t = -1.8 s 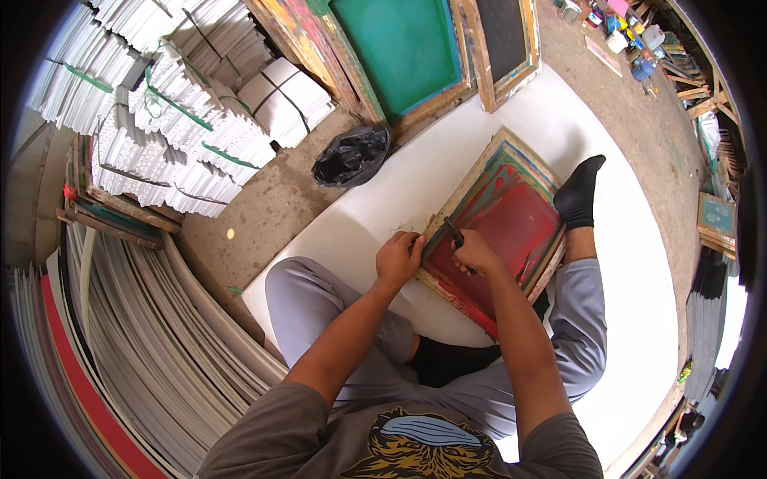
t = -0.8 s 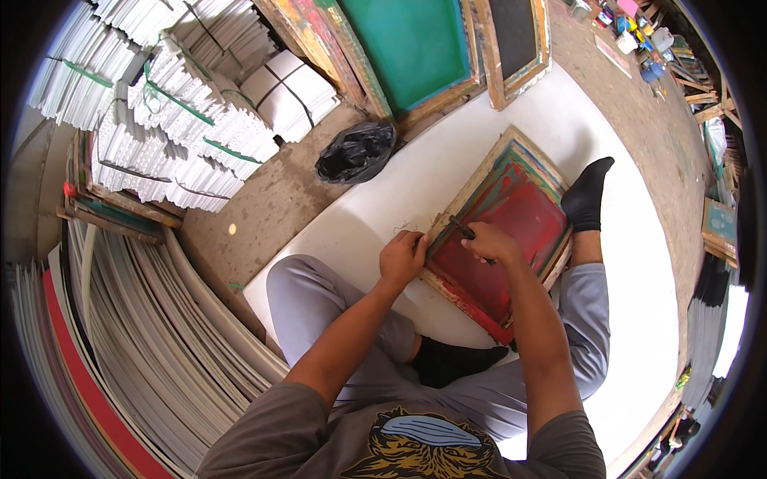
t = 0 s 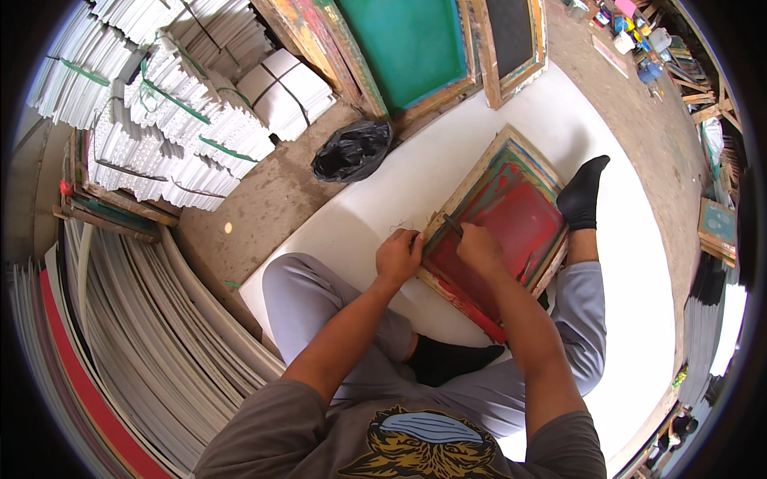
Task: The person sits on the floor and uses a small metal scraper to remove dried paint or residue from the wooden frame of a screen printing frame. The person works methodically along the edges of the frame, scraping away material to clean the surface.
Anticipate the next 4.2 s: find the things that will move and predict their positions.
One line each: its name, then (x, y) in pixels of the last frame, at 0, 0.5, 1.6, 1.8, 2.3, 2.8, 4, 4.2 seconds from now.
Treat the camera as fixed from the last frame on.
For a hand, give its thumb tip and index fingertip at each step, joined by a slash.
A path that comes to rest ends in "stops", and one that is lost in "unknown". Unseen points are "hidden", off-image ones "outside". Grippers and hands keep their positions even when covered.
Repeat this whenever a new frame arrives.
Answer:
small dark metal hand tool: (459, 230) (429, 239) (462, 223) (462, 223) (459, 229) (456, 227) (469, 225) (468, 223)
right hand: (466, 239)/(464, 235) (438, 248)/(444, 239) (456, 232)/(466, 229) (460, 236)/(466, 235) (455, 241)/(456, 241) (458, 237)/(457, 233) (465, 231)/(473, 235) (464, 230)/(473, 233)

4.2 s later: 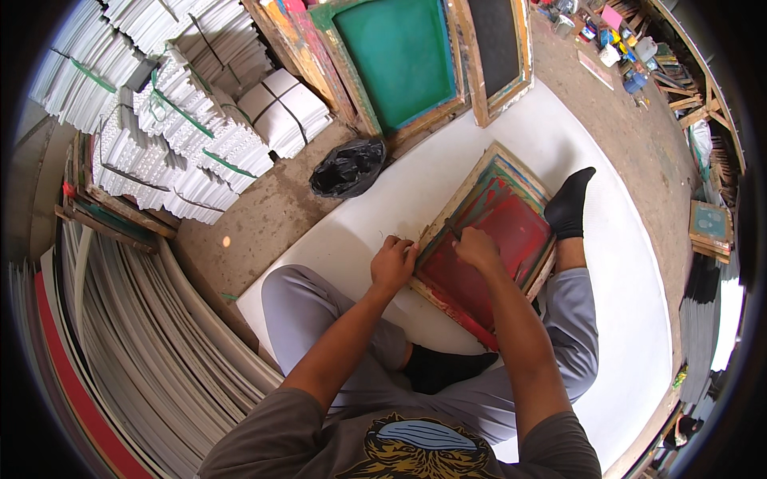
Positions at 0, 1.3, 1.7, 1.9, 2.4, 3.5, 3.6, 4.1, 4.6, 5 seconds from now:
small dark metal hand tool: (459, 237) (459, 244) (460, 234) (459, 234) (458, 239) (425, 240) (419, 242) (438, 246) (459, 229) (461, 234)
left hand: (416, 245)/(411, 244) (415, 244)/(411, 247) (415, 244)/(411, 248) (416, 244)/(410, 248) (416, 244)/(411, 247) (410, 241)/(406, 242) (404, 237)/(403, 239) (398, 235)/(394, 240) (417, 241)/(409, 248) (417, 240)/(410, 248)
right hand: (455, 243)/(464, 246) (449, 249)/(449, 246) (456, 243)/(460, 243) (457, 245)/(461, 245) (452, 252)/(452, 252) (440, 247)/(441, 245) (433, 252)/(435, 248) (429, 254)/(439, 259) (456, 238)/(466, 241) (449, 237)/(457, 244)

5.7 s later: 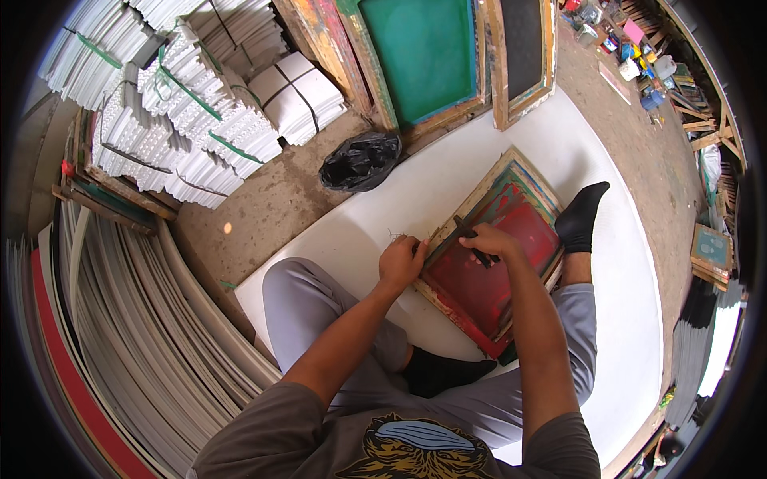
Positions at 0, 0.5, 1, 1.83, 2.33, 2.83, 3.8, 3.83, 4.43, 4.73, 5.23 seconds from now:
small dark metal hand tool: (471, 237) (470, 236) (464, 230) (443, 249) (475, 236) (477, 236) (477, 235) stops
left hand: (427, 240)/(418, 248) (427, 241)/(418, 248) (427, 240)/(418, 247) (409, 234)/(406, 232) (424, 241)/(415, 235) stops
right hand: (461, 241)/(468, 246) (461, 245)/(468, 251) (466, 240)/(469, 249) (439, 262)/(449, 265) (468, 245)/(476, 249) (470, 241)/(479, 250) (466, 240)/(470, 246) (466, 240)/(470, 246) (470, 241)/(477, 246) (470, 246)/(474, 249) (477, 244)/(477, 239)

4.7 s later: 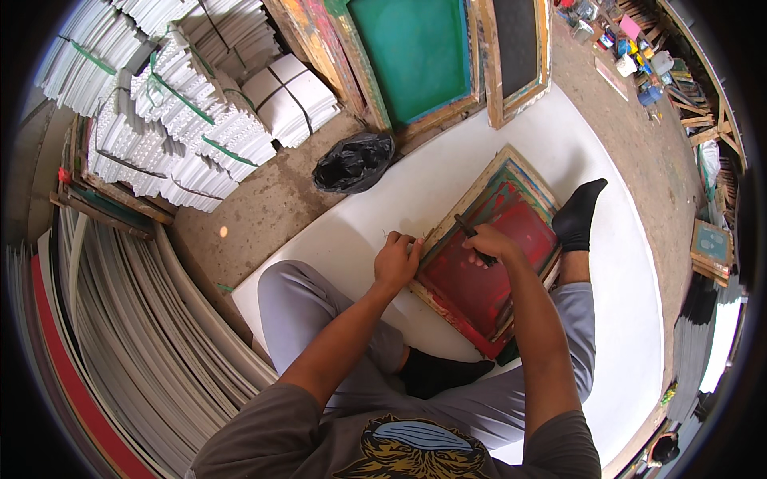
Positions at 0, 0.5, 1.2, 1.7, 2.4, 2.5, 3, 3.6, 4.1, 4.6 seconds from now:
small dark metal hand tool: (471, 234) (469, 231) (436, 238) (451, 241) (469, 225) (471, 225) (471, 232) (473, 226) (471, 235) (473, 233)
left hand: (419, 240)/(413, 242) (421, 239)/(415, 242) (412, 227)/(410, 233) (406, 234)/(395, 230) (428, 247)/(419, 242) stops
right hand: (466, 246)/(470, 249) (473, 243)/(473, 239) (446, 252)/(451, 245) (442, 250)/(453, 253) (463, 232)/(476, 244) (464, 231)/(476, 246) (460, 234)/(469, 245) (464, 235)/(476, 242) (462, 228)/(464, 242) (465, 239)/(466, 243)

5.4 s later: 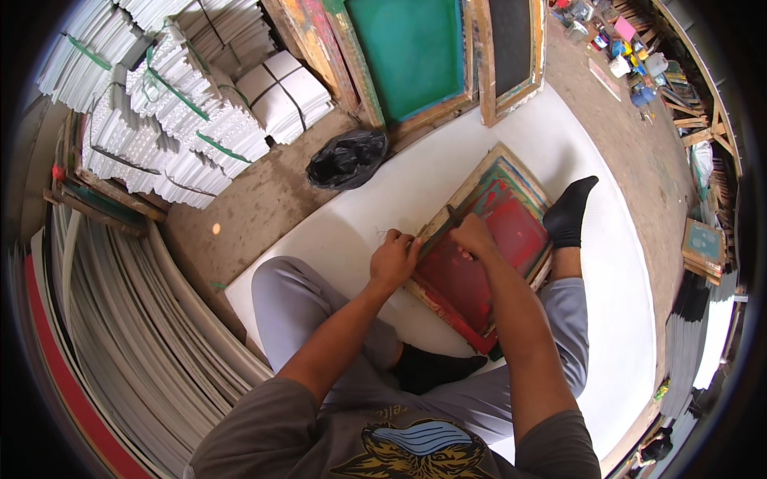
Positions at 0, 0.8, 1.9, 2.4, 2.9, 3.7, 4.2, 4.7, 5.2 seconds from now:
small dark metal hand tool: (457, 222) (457, 220) (415, 245) (470, 225) (467, 220) (468, 231) (466, 224) (461, 220) (460, 218)
left hand: (419, 240)/(412, 240) (419, 239)/(412, 239) (391, 220)/(390, 218) (413, 240)/(406, 235) (418, 243)/(411, 240) stops
right hand: (457, 233)/(461, 243) (461, 229)/(465, 234) (411, 255)/(425, 253) (461, 231)/(472, 239) (458, 228)/(469, 235) (458, 221)/(458, 238) (457, 235)/(463, 240) (466, 231)/(469, 232) (467, 229)/(467, 232)

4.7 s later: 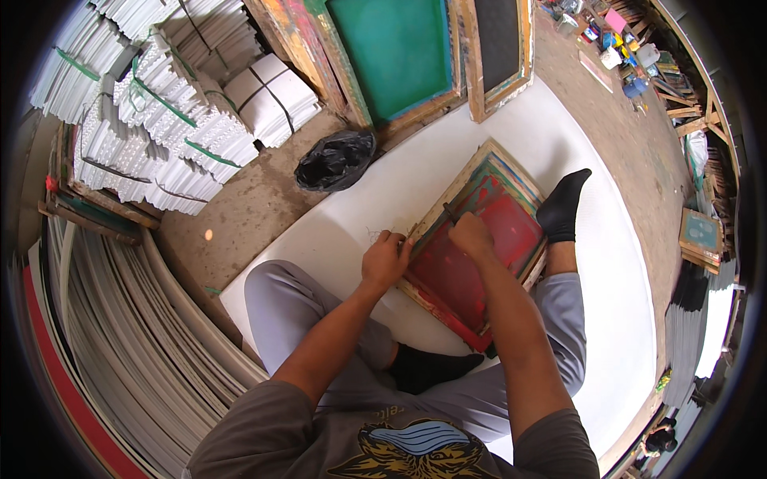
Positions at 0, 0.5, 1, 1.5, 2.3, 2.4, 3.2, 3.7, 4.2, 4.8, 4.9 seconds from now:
small dark metal hand tool: (453, 218) (451, 216) (428, 228) (426, 236) (456, 209) (455, 209) (461, 221) (462, 218) (457, 214) (453, 207) (453, 208)
left hand: (410, 241)/(404, 241) (410, 240)/(402, 239) (394, 223)/(396, 227) (392, 229)/(385, 234) (411, 240)/(402, 241) stops
right hand: (458, 228)/(462, 230) (459, 227)/(459, 229) (434, 238)/(443, 237) (418, 247)/(431, 249) (453, 218)/(464, 219) (452, 218)/(464, 219) (450, 213)/(455, 228) (450, 214)/(457, 228) (454, 225)/(457, 232) (461, 220)/(463, 226) (459, 219)/(464, 220)

